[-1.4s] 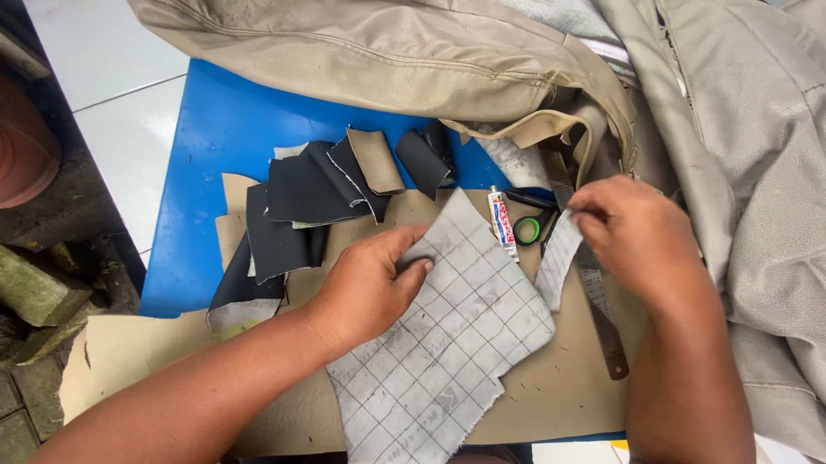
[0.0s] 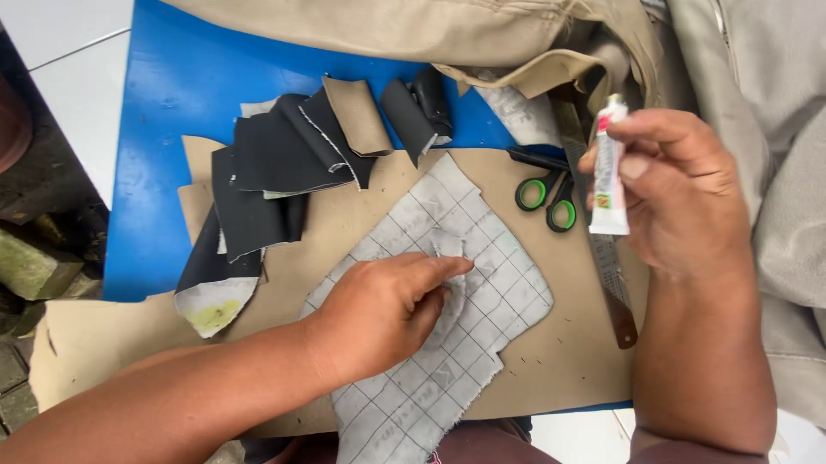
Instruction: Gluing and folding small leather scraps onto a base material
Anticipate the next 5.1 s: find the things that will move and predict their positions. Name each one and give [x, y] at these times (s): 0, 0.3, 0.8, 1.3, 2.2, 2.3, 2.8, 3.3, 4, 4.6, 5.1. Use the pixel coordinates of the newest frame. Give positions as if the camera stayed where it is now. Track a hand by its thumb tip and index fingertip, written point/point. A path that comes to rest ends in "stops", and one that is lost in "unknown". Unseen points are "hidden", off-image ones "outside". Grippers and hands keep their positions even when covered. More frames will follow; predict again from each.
white glue tube: [609, 170] [597, 194] [487, 217] [464, 223] [459, 224] [471, 220] [481, 218] [512, 171] [488, 170] stops
small black leather strip with gray grid backing: [450, 284] [443, 291] [445, 290] [445, 290] [445, 291] [445, 290] [445, 291] [435, 293] [435, 291] [428, 314] [427, 306]
left hand: [433, 294]/[465, 265] [435, 299]/[433, 279] [417, 299]/[434, 274] [426, 299]/[438, 258] [425, 298]/[437, 258] [431, 298]/[433, 268] [432, 302]/[437, 270] [402, 293]/[407, 297] [416, 265]/[421, 244] [416, 288]/[404, 309] [410, 278]/[400, 304]
right hand: [624, 162]/[618, 132] [601, 177]/[595, 149] [448, 226]/[451, 208] [431, 234]/[435, 213] [430, 227]/[432, 222] [439, 227]/[443, 218] [450, 227]/[454, 219] [512, 190]/[529, 144] [457, 243]/[458, 232] [444, 306]/[433, 313] [446, 298]/[435, 305]

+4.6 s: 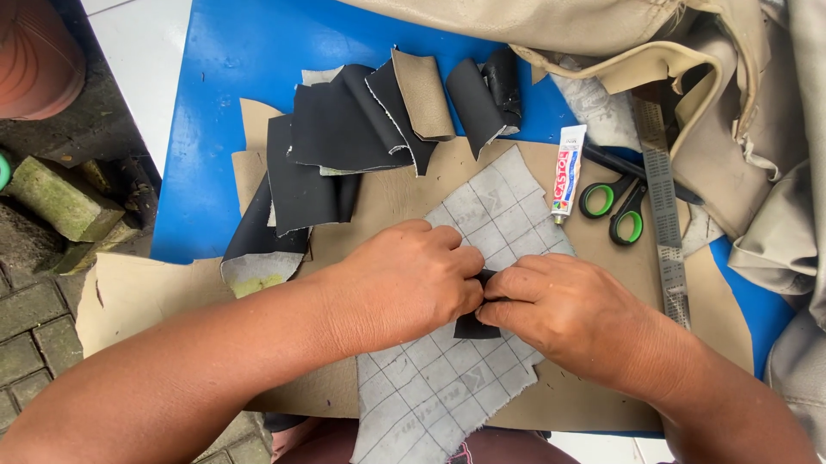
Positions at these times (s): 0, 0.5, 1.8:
left hand: [463, 284]/[449, 304] [459, 273]/[446, 298] [443, 316]/[473, 272]
right hand: [494, 307]/[481, 313] [497, 299]/[483, 304] [477, 329]/[484, 304]

